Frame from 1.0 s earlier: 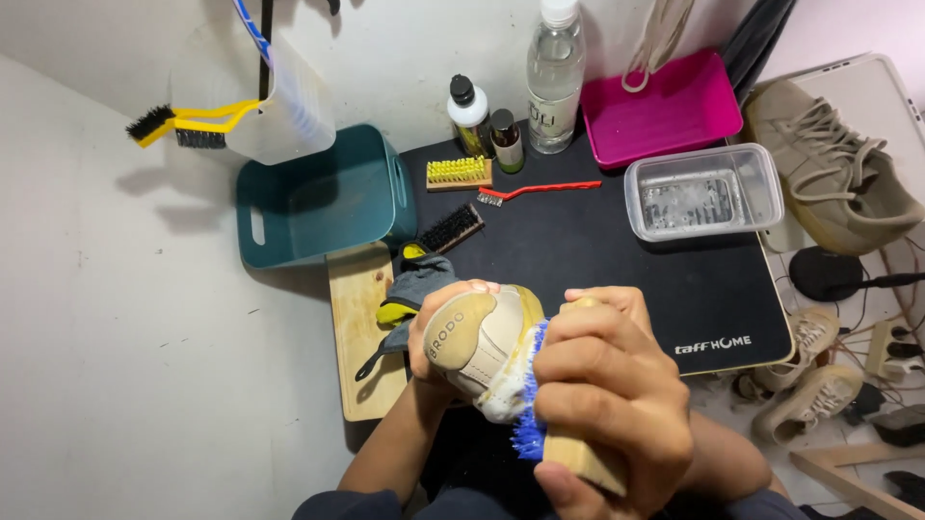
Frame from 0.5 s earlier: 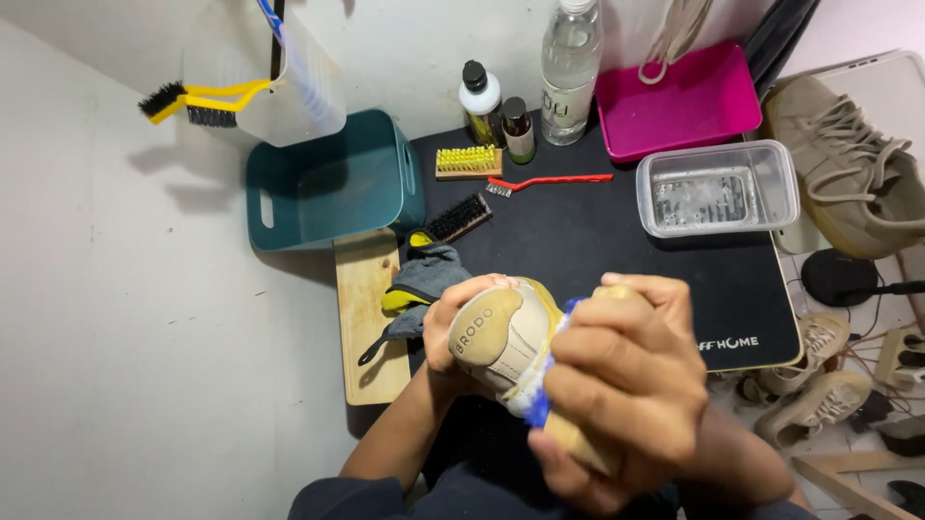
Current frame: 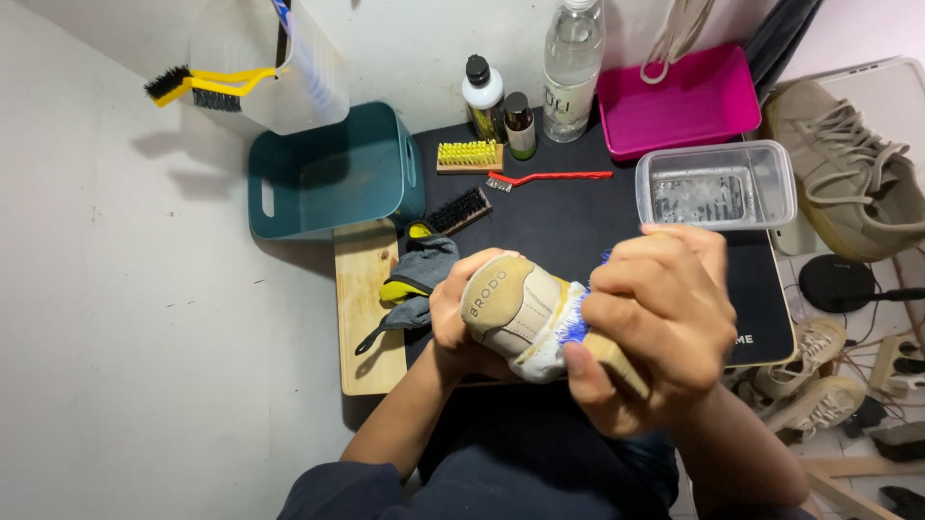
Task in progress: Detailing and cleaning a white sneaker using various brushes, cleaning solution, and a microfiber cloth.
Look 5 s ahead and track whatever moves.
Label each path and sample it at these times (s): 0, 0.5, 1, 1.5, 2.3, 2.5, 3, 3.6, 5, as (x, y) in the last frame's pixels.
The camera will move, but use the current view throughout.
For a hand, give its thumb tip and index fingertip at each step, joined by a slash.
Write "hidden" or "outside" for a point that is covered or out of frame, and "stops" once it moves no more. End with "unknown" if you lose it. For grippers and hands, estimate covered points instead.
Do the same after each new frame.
left hand: (528, 360)/(507, 289) (540, 302)/(535, 261) (559, 309)/(537, 258) (563, 301)/(533, 245) (531, 300)/(493, 237) (541, 295)/(493, 231) (539, 281)/(484, 216) (488, 256)/(482, 211) (551, 314)/(512, 275)
right hand: (556, 371)/(575, 337) (517, 383)/(548, 363) (551, 351)/(582, 335) (546, 367)/(575, 353) (514, 392)/(532, 354) (561, 303)/(571, 267) (474, 396)/(499, 360) (459, 307)/(495, 298) (551, 300)/(574, 315)

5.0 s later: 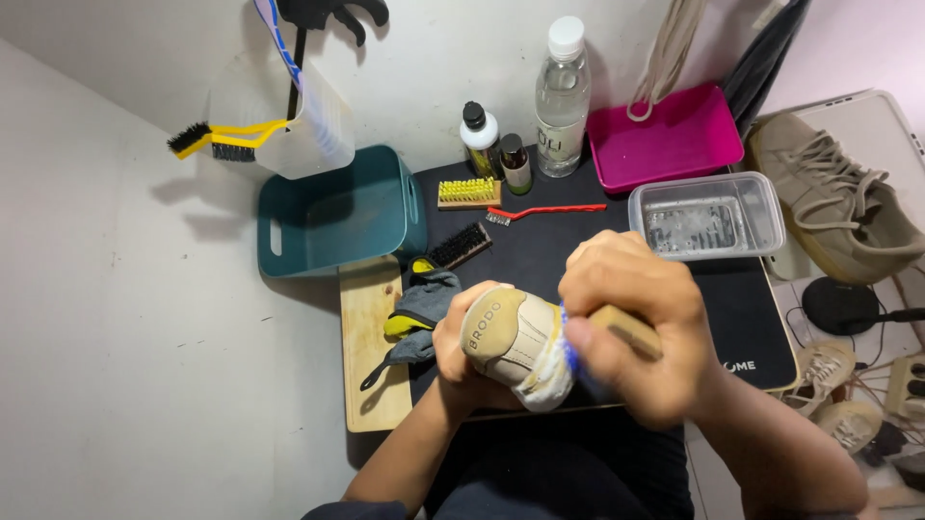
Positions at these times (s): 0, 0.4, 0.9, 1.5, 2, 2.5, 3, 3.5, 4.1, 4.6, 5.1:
left hand: (556, 352)/(518, 315) (559, 359)/(529, 339) (539, 351)/(497, 305) (475, 338)/(477, 289) (530, 349)/(488, 296) (554, 363)/(521, 317) (478, 358)/(480, 325) (523, 380)/(520, 380) (461, 330)/(466, 314) (453, 344)/(463, 316) (497, 359)/(505, 353)
right hand: (555, 341)/(578, 354) (572, 297)/(580, 322) (587, 295)/(583, 314) (552, 361)/(556, 348) (513, 377)/(536, 367) (538, 404)/(557, 387) (617, 255)/(580, 279) (622, 322)/(672, 291) (625, 342)/(675, 306) (628, 353)/(687, 311) (678, 343)/(696, 300)

